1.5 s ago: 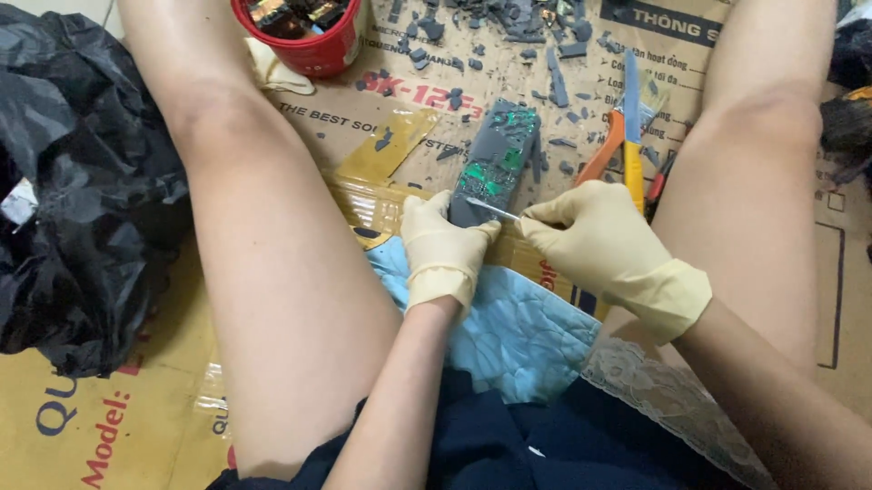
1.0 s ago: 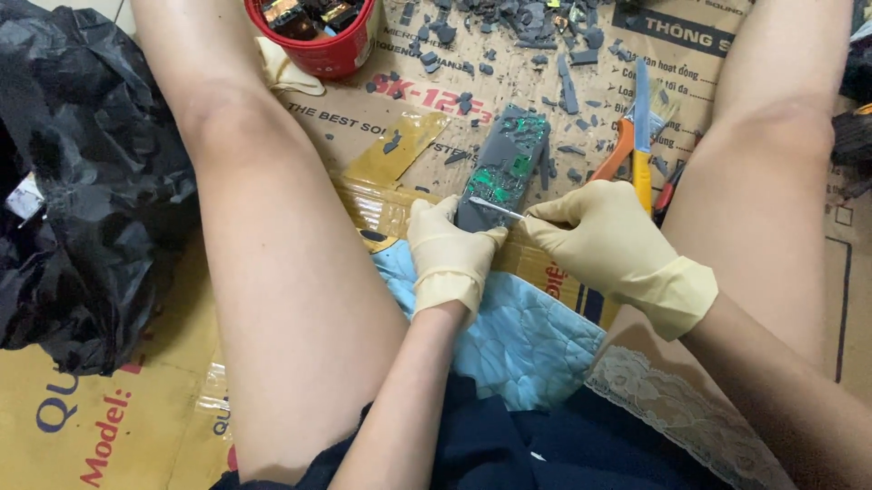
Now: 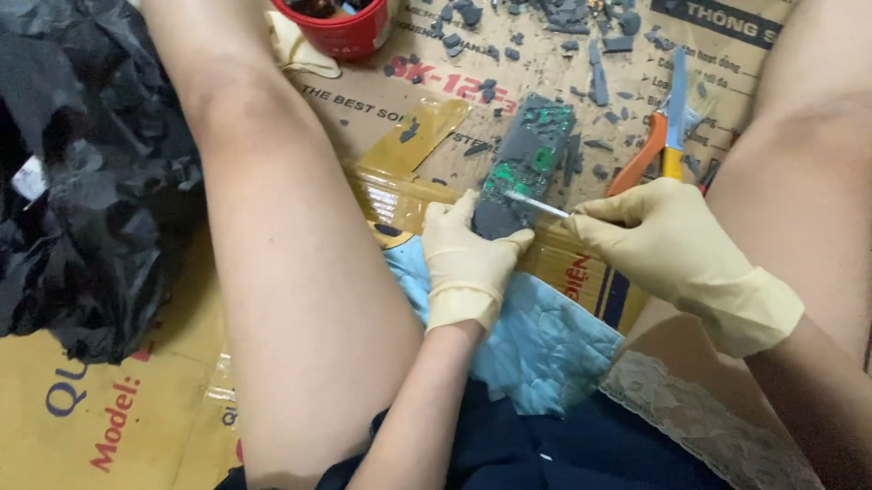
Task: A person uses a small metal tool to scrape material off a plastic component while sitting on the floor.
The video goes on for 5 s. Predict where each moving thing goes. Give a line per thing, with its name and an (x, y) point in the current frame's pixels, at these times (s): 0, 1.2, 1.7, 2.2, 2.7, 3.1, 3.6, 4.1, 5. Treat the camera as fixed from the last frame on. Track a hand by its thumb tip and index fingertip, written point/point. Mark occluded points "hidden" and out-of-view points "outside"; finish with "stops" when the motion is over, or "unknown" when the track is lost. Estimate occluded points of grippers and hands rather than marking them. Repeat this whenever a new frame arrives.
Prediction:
small flathead screwdriver: (561, 214) (577, 220) (574, 226) (575, 228) (579, 233) (578, 236) (576, 251) (566, 252) (555, 255)
left hand: (525, 236)/(481, 193) (508, 260)/(475, 197) (510, 263)/(480, 199) (509, 264)/(477, 196) (510, 263)/(483, 195) (511, 260)/(487, 194) (513, 258)/(484, 194) (524, 259)/(476, 194) (521, 258)/(472, 192)
right hand: (586, 234)/(580, 219) (607, 234)/(580, 214) (602, 242)/(584, 214) (608, 246)/(585, 215) (598, 256)/(579, 238) (599, 253)/(583, 227) (590, 271)/(584, 248) (572, 267)/(572, 246) (550, 273)/(555, 249)

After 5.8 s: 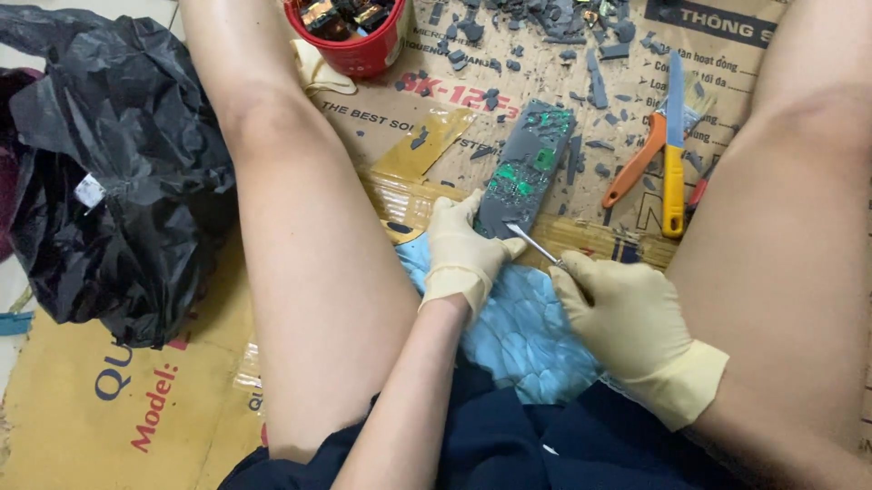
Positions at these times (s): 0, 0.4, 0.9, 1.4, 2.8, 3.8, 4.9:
small flathead screwdriver: (555, 260) (545, 267) (552, 255) (546, 252) (547, 250) (559, 250) (537, 254)
gray-coated green circuit board: (525, 170) (522, 172) (527, 170) (528, 169) (525, 180) (512, 183) (514, 182)
left hand: (525, 250)/(481, 190) (525, 256)/(480, 194) (526, 254)/(480, 193) (531, 252)/(480, 193) (500, 178)/(501, 172) (502, 263)/(470, 209) (509, 266)/(466, 209)
right hand: (553, 282)/(560, 263) (534, 281)/(541, 269) (547, 269)/(555, 248) (541, 268)/(548, 258) (548, 263)/(546, 254) (582, 258)/(592, 260) (536, 262)/(568, 285)

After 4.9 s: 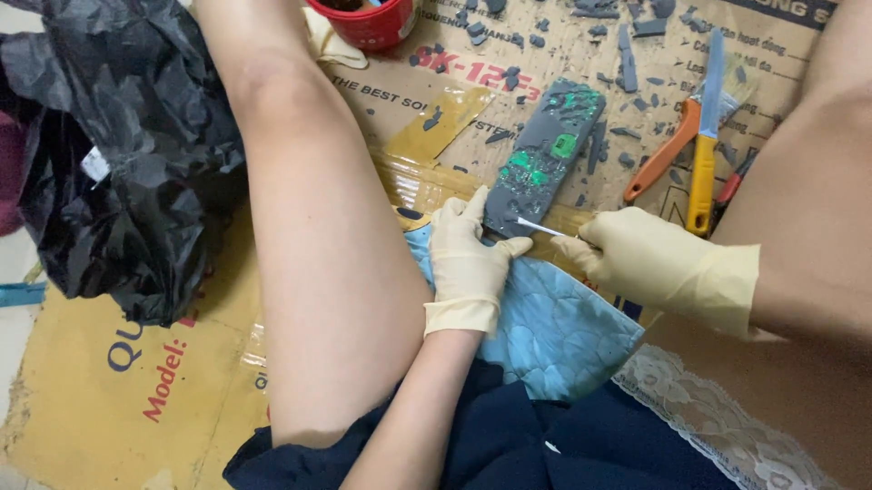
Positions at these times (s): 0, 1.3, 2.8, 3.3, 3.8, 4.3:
small flathead screwdriver: (567, 237) (597, 210) (552, 223) (561, 214) (571, 205) (615, 208)
gray-coated green circuit board: (544, 158) (560, 144) (539, 147) (543, 150) (544, 158) (543, 149)
left hand: (535, 249)/(490, 187) (486, 184)/(481, 183) (534, 237)/(496, 184) (542, 233)/(501, 188) (512, 197)/(502, 177) (491, 186)/(487, 178)
right hand: (565, 246)/(599, 271) (592, 237)/(602, 244) (565, 239)/(560, 227) (573, 215)/(575, 229) (588, 223)/(585, 194) (634, 220)/(637, 208)

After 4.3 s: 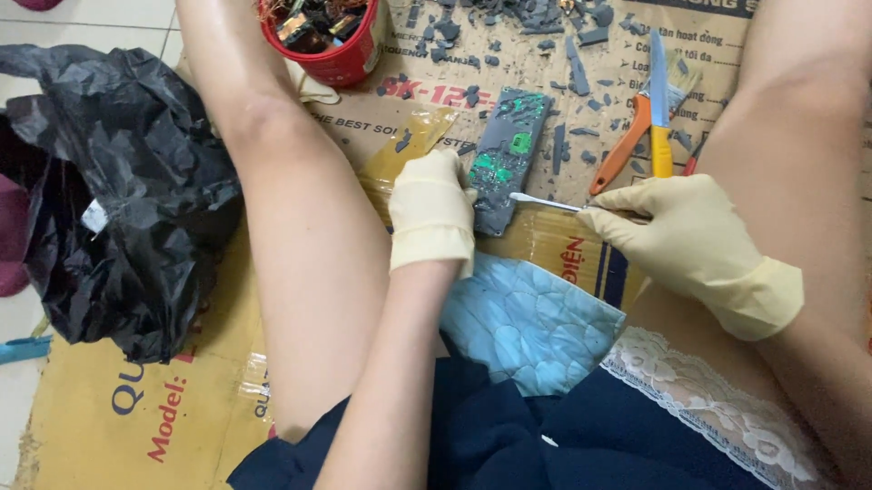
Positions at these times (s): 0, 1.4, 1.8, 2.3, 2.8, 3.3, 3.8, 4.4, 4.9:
small flathead screwdriver: (575, 208) (531, 232) (520, 230) (513, 229) (530, 236) (516, 214) (553, 188) (566, 180) (571, 173)
left hand: (463, 200)/(458, 192) (501, 239)/(474, 208) (517, 238)/(466, 202) (513, 234)/(466, 201) (516, 229)/(469, 195) (521, 230)/(465, 190) (492, 205)/(461, 214) (472, 215)/(466, 213) (462, 209)/(460, 206)
right hand: (592, 218)/(596, 206) (550, 242)/(556, 230) (521, 245)/(523, 236) (520, 240)/(523, 227) (536, 251)/(545, 238) (518, 228)/(524, 247) (570, 199)/(575, 189) (583, 192)/(581, 192) (587, 181)/(571, 194)

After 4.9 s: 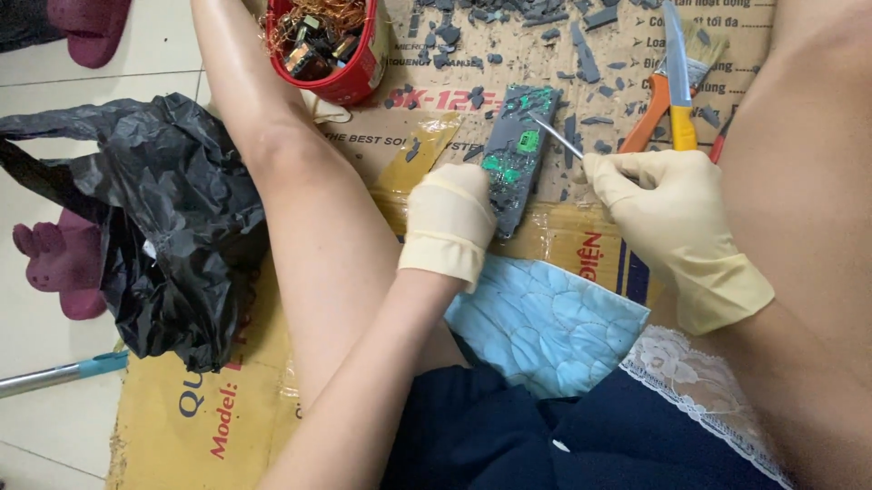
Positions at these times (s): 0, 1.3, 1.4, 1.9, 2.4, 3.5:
small flathead screwdriver: (579, 155) (568, 201) (567, 197) (562, 218) (553, 208) (549, 200)
left hand: (473, 202)/(473, 198) (506, 229)/(487, 194) (506, 231)/(486, 197) (520, 235)/(466, 191) (508, 236)/(482, 194) (515, 186)/(498, 195)
right hand: (596, 163)/(581, 177) (585, 215)/(579, 193) (591, 205)/(576, 189) (568, 238)/(560, 214) (565, 225)/(560, 205) (561, 213)/(557, 195)

